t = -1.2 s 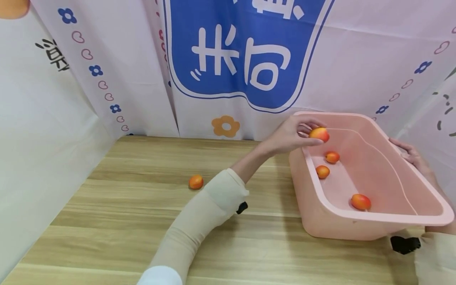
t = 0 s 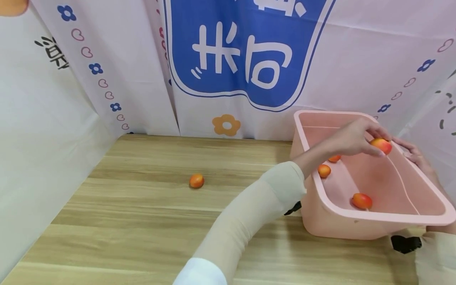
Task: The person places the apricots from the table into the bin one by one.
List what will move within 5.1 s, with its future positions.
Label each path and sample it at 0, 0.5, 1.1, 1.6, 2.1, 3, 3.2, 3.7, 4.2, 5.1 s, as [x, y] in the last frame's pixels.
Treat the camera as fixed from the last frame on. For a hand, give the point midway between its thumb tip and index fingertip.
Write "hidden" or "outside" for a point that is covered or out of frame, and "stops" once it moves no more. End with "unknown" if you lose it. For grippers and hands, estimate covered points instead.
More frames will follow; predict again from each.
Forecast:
orange-red apricot: [380, 146] [375, 150] [359, 160] [354, 161] [335, 194] hidden hidden hidden hidden hidden
left hand: [379, 149] [375, 153] [359, 161] [355, 162] [352, 156] [310, 136] [292, 138] [237, 151] [208, 164] [197, 179]

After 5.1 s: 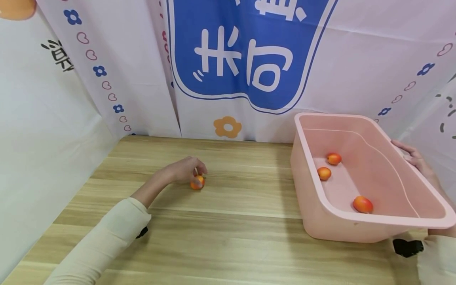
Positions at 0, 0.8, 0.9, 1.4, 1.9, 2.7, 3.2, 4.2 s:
orange-red apricot: [197, 182] [219, 172] [224, 166] [262, 143] [303, 127] [352, 132] [364, 144] [336, 184]
left hand: [198, 180] [216, 170] [221, 166] [259, 140] [297, 123] [348, 128] [361, 140] unknown

